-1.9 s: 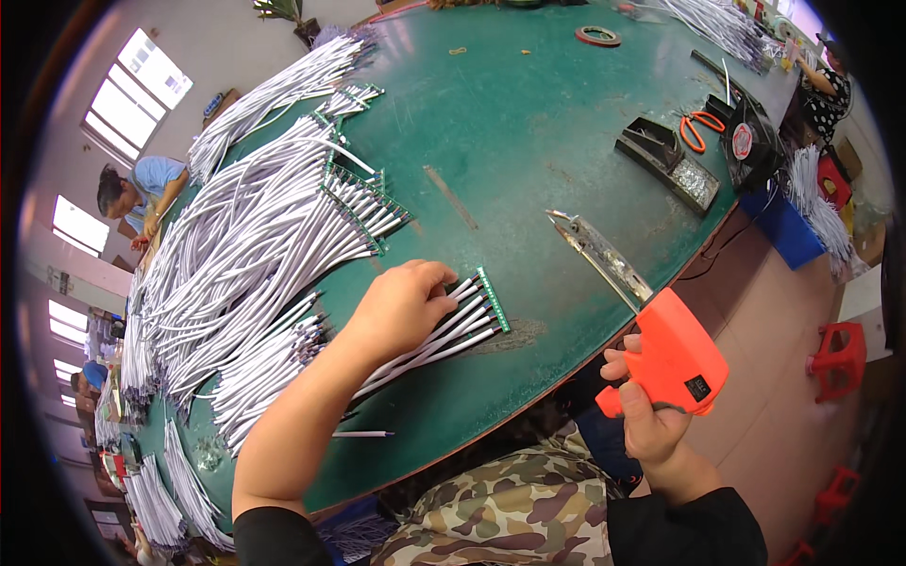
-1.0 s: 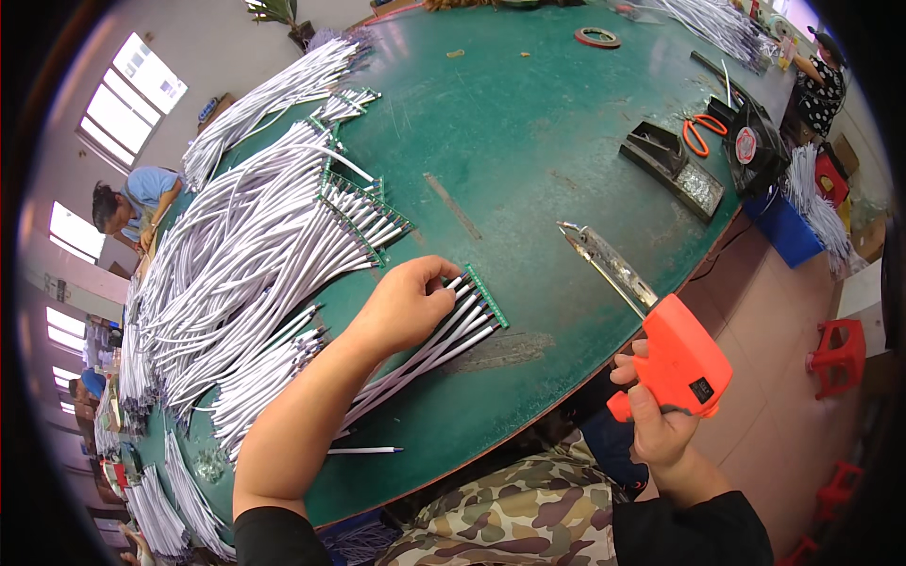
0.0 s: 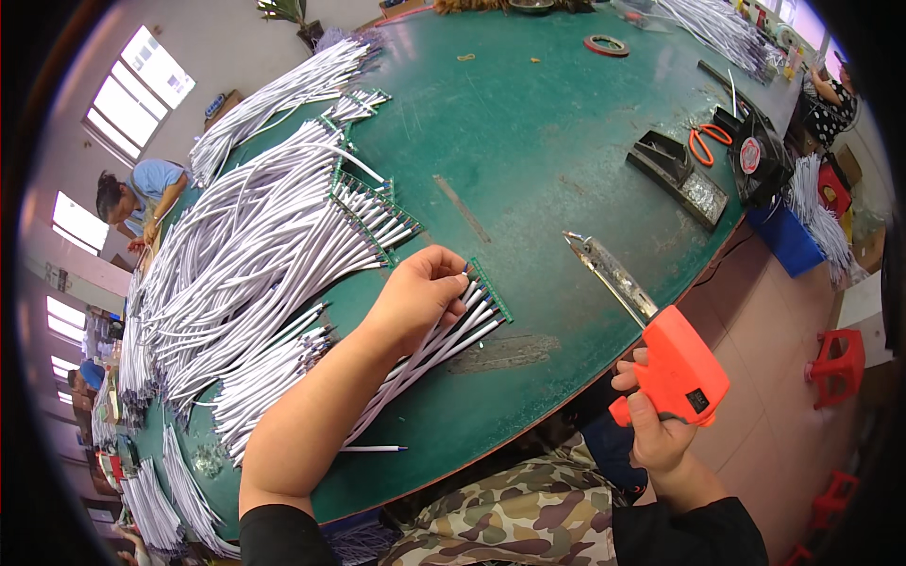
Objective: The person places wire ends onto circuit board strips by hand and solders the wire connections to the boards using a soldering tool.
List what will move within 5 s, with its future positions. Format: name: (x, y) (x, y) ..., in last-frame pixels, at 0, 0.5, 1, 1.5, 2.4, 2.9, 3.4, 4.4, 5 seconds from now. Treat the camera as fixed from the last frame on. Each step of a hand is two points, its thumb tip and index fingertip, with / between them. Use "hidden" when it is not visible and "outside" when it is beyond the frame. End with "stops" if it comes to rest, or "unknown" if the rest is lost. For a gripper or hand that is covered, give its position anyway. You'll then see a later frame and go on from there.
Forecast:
orange soldering gun: (674, 357) (678, 356) (678, 356) (687, 359) (689, 358) (687, 356) (709, 341) (700, 349) (691, 349)
green circuit board strip with white wires: (466, 307) (466, 302) (467, 293) (471, 294) (484, 304) (483, 300) (474, 318) (479, 313) (480, 323)
left hand: (466, 278)/(466, 271) (448, 306)/(447, 295) (469, 340)/(482, 322) (476, 334)/(477, 321) (473, 346)/(504, 333) (476, 334)/(496, 328) (454, 346)/(437, 288) (444, 314)/(457, 295) (449, 305)/(469, 294)
right hand: (632, 400)/(643, 355) (634, 403)/(645, 358) (639, 402)/(648, 355) (642, 402)/(656, 356) (645, 402)/(658, 357) (644, 401)/(656, 357) (665, 387)/(676, 340) (661, 390)/(668, 346) (656, 390)/(663, 347)

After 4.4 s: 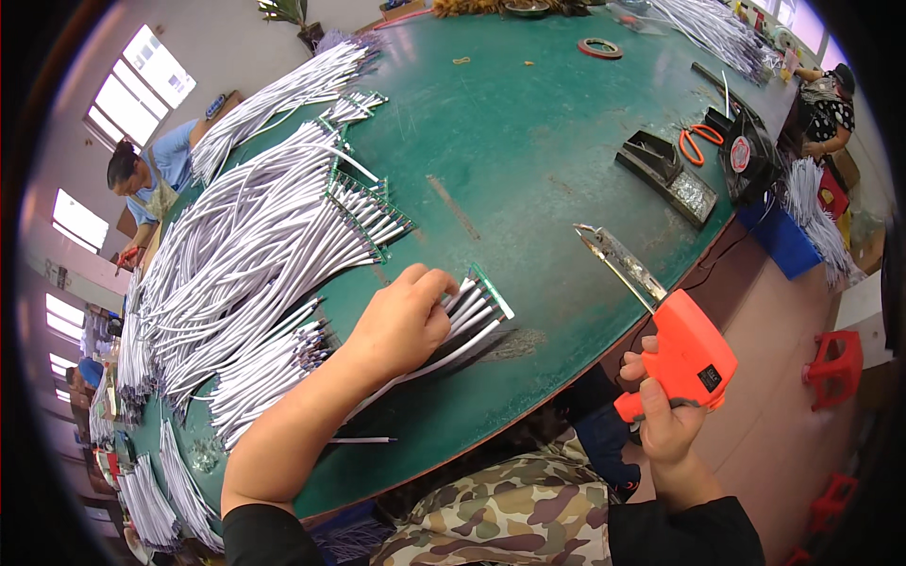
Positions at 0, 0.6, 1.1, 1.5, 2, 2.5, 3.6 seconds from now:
orange soldering gun: (684, 341) (675, 342) (671, 336) (737, 213) (707, 189) (706, 197) (706, 197)
green circuit board strip with white wires: (469, 308) (470, 319) (472, 316) (467, 326) (440, 301) (483, 316) (488, 323)
left hand: (434, 309)/(447, 291) (439, 300)/(459, 290) (453, 296)/(460, 289) (458, 332)/(451, 327) (430, 340)/(450, 282) (465, 355)/(463, 343) (488, 349)/(494, 323)
right hand: (647, 384)/(655, 341) (643, 385)/(649, 342) (638, 382)/(644, 338) (742, 229)/(720, 215) (709, 197)/(687, 193) (581, 316)/(569, 284) (522, 335)/(513, 330)

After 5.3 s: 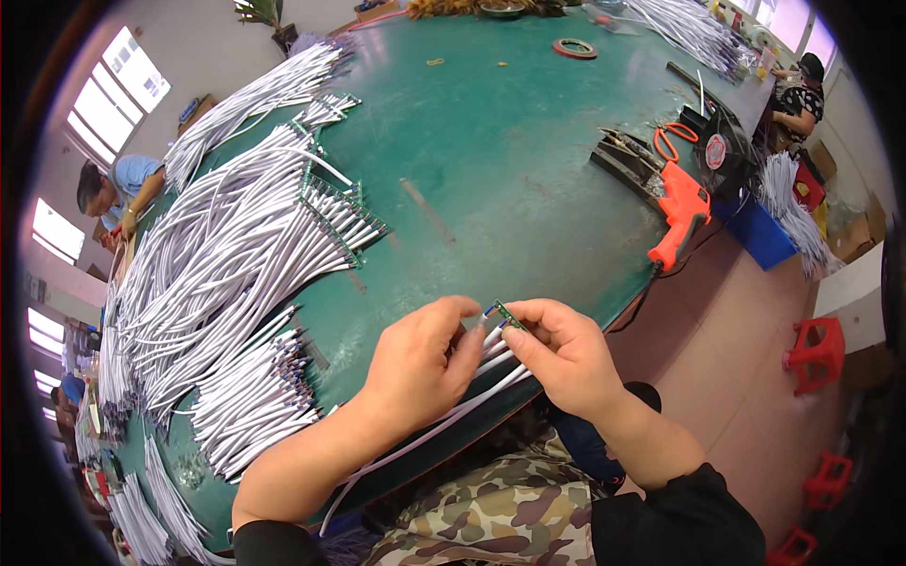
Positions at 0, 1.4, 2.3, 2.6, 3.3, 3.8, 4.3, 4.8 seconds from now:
green circuit board strip with white wires: (491, 345) (482, 340) (482, 334) (478, 334) (476, 330) (478, 328) (475, 328) (483, 326)
left hand: (478, 337)/(476, 319) (460, 325)/(466, 312) (464, 342)/(470, 327) (456, 337)/(471, 322) (441, 334)/(470, 324) (457, 359)/(474, 333) (457, 342)/(464, 319) (449, 348)/(465, 331)
right hand: (508, 335)/(497, 317) (503, 324)/(493, 306) (508, 319)/(489, 299) (510, 316)/(488, 300) (506, 314)/(485, 297) (514, 318)/(491, 297) (510, 322)/(490, 301) (506, 316)/(489, 299)

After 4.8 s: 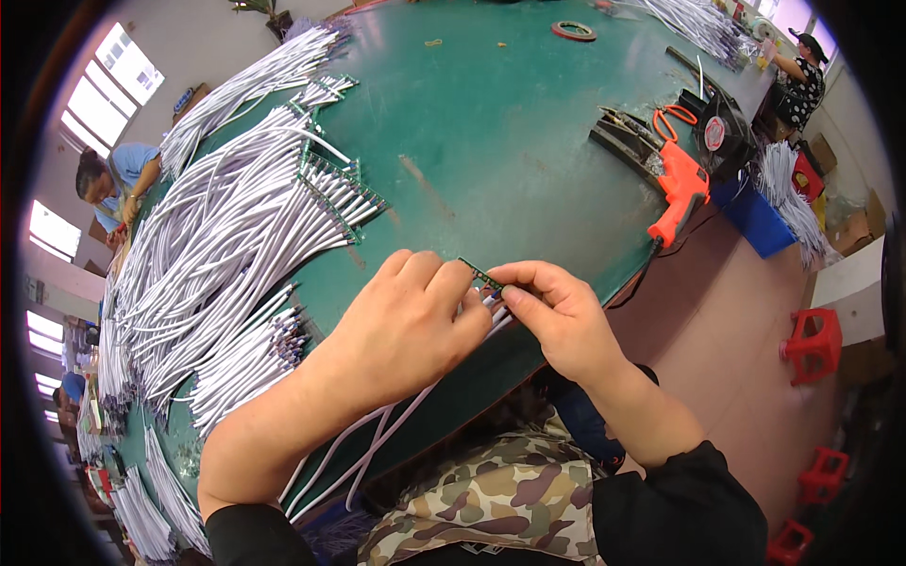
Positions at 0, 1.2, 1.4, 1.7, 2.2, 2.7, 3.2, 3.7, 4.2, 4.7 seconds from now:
green circuit board strip with white wires: (484, 301) (471, 306) (472, 301) (471, 294) (456, 289) (461, 293) (464, 295) (467, 308) (461, 295) (452, 352)
left hand: (450, 324)/(466, 306) (460, 325)/(479, 302) (448, 321)/(479, 302) (448, 313)/(472, 295) (468, 323)/(466, 302) (471, 320)/(477, 299) (453, 310)/(481, 296) (439, 314)/(475, 302) (463, 341)/(467, 310) (400, 421)/(447, 376)
right hand: (506, 292)/(489, 275) (510, 294)/(486, 278) (509, 293)/(485, 277) (511, 287)/(489, 275) (511, 288)/(489, 278) (512, 284)/(487, 274) (512, 285)/(484, 274) (504, 288)/(478, 276) (510, 286)/(485, 275) (538, 328)/(501, 292)

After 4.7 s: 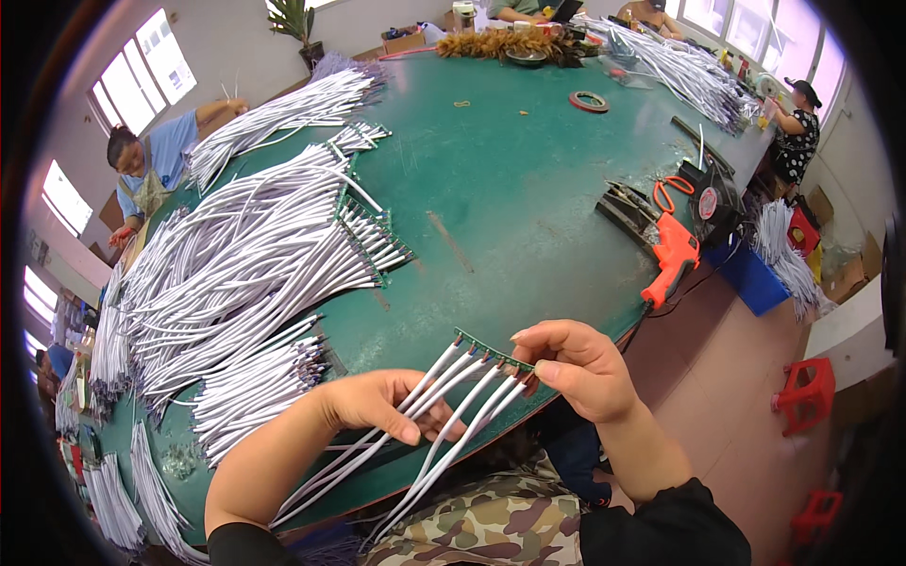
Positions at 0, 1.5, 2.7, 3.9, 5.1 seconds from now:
orange soldering gun: (671, 242) (671, 242) (671, 242) (726, 282) (596, 424)
green circuit board strip with white wires: (467, 385) (389, 321) (481, 387) (462, 366) (460, 358)
left hand: (413, 443)/(457, 408) (138, 467)/(134, 438) (466, 428)/(489, 379) (468, 386)/(465, 351) (460, 392)/(481, 374)
right hand: (543, 368)/(514, 336) (433, 282)/(382, 280) (706, 279)/(695, 285) (708, 310)/(701, 295) (586, 461)/(583, 432)

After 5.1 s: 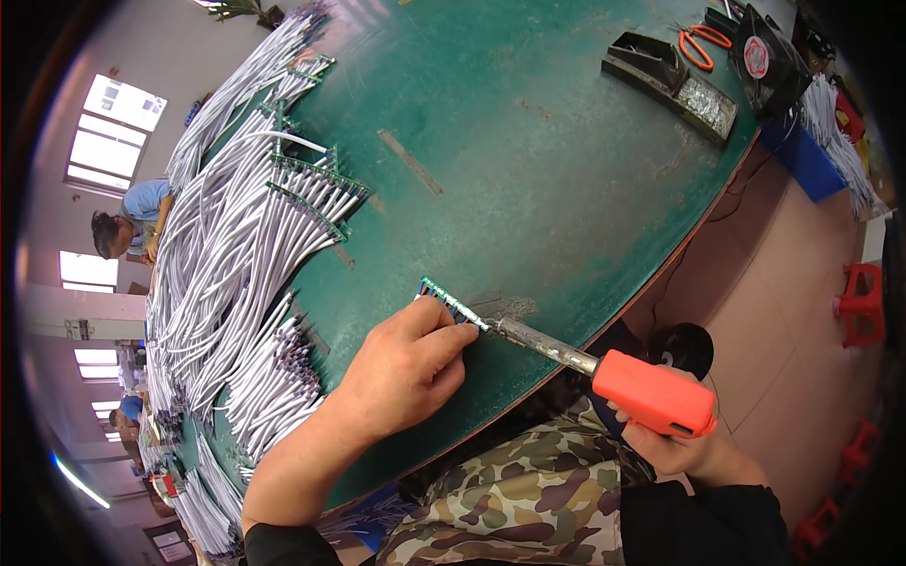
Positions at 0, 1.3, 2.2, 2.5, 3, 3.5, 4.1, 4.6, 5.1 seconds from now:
orange soldering gun: (637, 388) (628, 385) (652, 372) (650, 374) (643, 377) (634, 379) (649, 378) (647, 377) (655, 373)
left hand: (453, 358)/(474, 334) (452, 354)/(474, 332) (448, 363)/(451, 337) (448, 365)/(449, 340) (453, 355)/(466, 334) (457, 351)/(469, 333) (457, 352)/(469, 334) (457, 354)/(469, 333) (439, 356)/(445, 340)
right hand: (623, 437)/(621, 398) (616, 437)/(620, 383) (638, 421)/(632, 385) (630, 424)/(634, 404) (628, 426)/(625, 392) (621, 433)/(621, 388) (636, 422)/(628, 394) (634, 425)/(627, 395) (641, 418)/(632, 388)

